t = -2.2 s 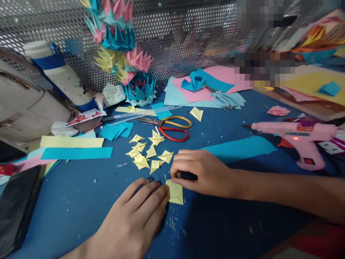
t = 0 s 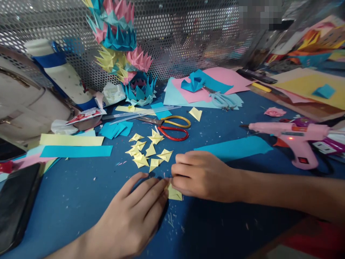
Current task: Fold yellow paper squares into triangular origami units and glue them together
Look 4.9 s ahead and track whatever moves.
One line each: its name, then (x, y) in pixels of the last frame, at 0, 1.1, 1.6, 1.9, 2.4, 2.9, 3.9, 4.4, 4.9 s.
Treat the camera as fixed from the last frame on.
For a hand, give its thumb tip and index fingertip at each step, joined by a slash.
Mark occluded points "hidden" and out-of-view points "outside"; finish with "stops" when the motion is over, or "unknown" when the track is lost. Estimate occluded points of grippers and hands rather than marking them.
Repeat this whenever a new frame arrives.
yellow paper square being folded into a unit: (175, 191) (173, 191) (173, 190) (173, 191) (172, 193) (174, 194) (172, 192) (171, 185) (171, 192)
left hand: (162, 209)/(170, 195) (167, 186)/(167, 180) (166, 183)/(164, 189) (170, 191)/(166, 190) (165, 186)/(167, 191) (169, 201)/(175, 195) (167, 191)/(168, 190) (163, 181)/(163, 188) (164, 199)/(167, 198)
right hand: (173, 179)/(181, 182) (174, 189)/(174, 179) (176, 191)/(179, 186) (175, 188)/(181, 186) (176, 184)/(178, 187) (179, 185)/(182, 186) (177, 190)/(179, 182) (175, 183)/(175, 184) (179, 199)/(180, 190)

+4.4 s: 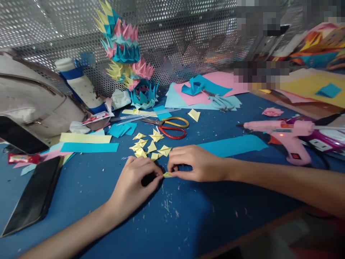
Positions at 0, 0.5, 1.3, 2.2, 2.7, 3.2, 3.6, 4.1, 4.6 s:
left hand: (161, 172)/(161, 178) (160, 184)/(164, 186) (157, 195)/(169, 186) (153, 199)/(167, 188) (153, 201)/(168, 192) (159, 198)/(172, 184) (161, 201)/(172, 185) stops
right hand: (171, 174)/(172, 174) (173, 185)/(176, 181) (173, 176)/(175, 178) (169, 183)/(172, 179) (172, 181)/(175, 178) (170, 177)/(172, 173) (171, 173)/(172, 175) stops

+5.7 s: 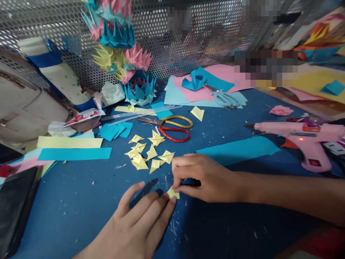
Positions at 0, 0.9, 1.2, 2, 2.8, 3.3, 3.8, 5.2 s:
yellow paper square being folded into a unit: (173, 194) (174, 195) (174, 195) (174, 195) (175, 191) (172, 197) (171, 197) (152, 189)
left hand: (165, 221)/(177, 200) (161, 225)/(172, 203) (160, 223)/(172, 204) (164, 219)/(174, 200) (167, 217)/(175, 201) (133, 204)/(149, 184) (54, 210)/(27, 184) (157, 193)/(155, 179)
right hand: (176, 186)/(177, 189) (168, 189)/(176, 188) (166, 188)/(175, 186) (169, 185)/(175, 184) (180, 198)/(189, 194) (178, 197)/(184, 195) (178, 197)/(181, 194) (156, 201)/(155, 195)

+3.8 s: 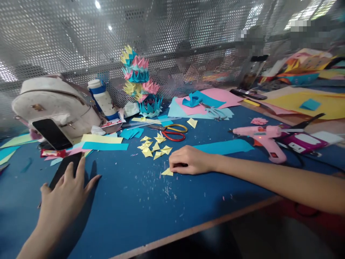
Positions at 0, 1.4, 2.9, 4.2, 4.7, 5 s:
yellow paper square being folded into a unit: (168, 172) (155, 164) (156, 154) (155, 159) (155, 158) (149, 156)
pink hot glue gun: (265, 137) (265, 137) (265, 137) (265, 137) (264, 136) (273, 122)
left hand: (95, 173)/(85, 154) (158, 167)/(158, 162) (154, 154)/(151, 157) (151, 161)/(152, 165) (150, 160)/(151, 163) (144, 159)/(145, 162)
right hand: (171, 170)/(175, 172) (157, 169)/(157, 165) (157, 156)/(162, 155) (204, 173)/(203, 176) (258, 150)/(271, 147) (257, 131)/(263, 133)

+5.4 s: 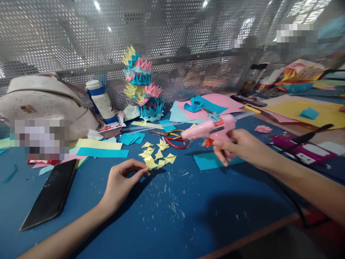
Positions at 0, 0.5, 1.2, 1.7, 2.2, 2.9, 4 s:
pink hot glue gun: (215, 132) (181, 140) (183, 143) (180, 146) (178, 146) (179, 146) (182, 149)
left hand: (147, 168)/(148, 171) (145, 163)/(147, 166) (143, 164)/(144, 167) (143, 165)/(144, 168) (142, 165)/(145, 168) (142, 165)/(144, 168) (142, 161)/(142, 165)
right hand: (211, 142)/(211, 151) (184, 147)/(180, 159) (185, 150)/(182, 161) (181, 152)/(185, 164) (182, 153)/(194, 168) (181, 153)/(197, 169) (183, 156)/(188, 165)

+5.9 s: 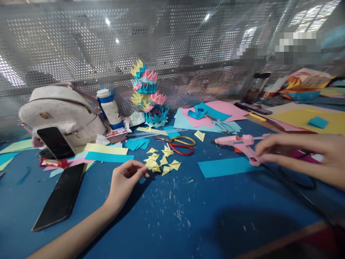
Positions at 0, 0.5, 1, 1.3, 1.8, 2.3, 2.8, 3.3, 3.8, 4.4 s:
yellow paper square being folded into a unit: (151, 165) (151, 166) (152, 166) (152, 166) (154, 165) (154, 165) (154, 166) (154, 167) (155, 167) (159, 172)
folded yellow origami unit: (175, 165) (174, 167) (173, 164) (168, 161) (171, 163) (173, 167) (174, 159) (171, 168) (170, 163) (167, 170)
left hand: (147, 166)/(146, 169) (147, 168)/(146, 171) (148, 167)/(147, 171) (148, 167)/(147, 170) (148, 167)/(148, 171) (148, 168)/(148, 172) (148, 168)/(149, 165) (149, 169)/(152, 163) (150, 170)/(151, 173) (156, 176)/(156, 178)
right hand: (261, 158)/(257, 151) (174, 163)/(176, 162) (174, 164)/(170, 160) (167, 164)/(167, 164) (170, 164)/(169, 163) (172, 167)/(170, 168) (173, 162)/(175, 161) (169, 164)/(171, 165) (169, 162)/(174, 162) (168, 170)/(174, 172)

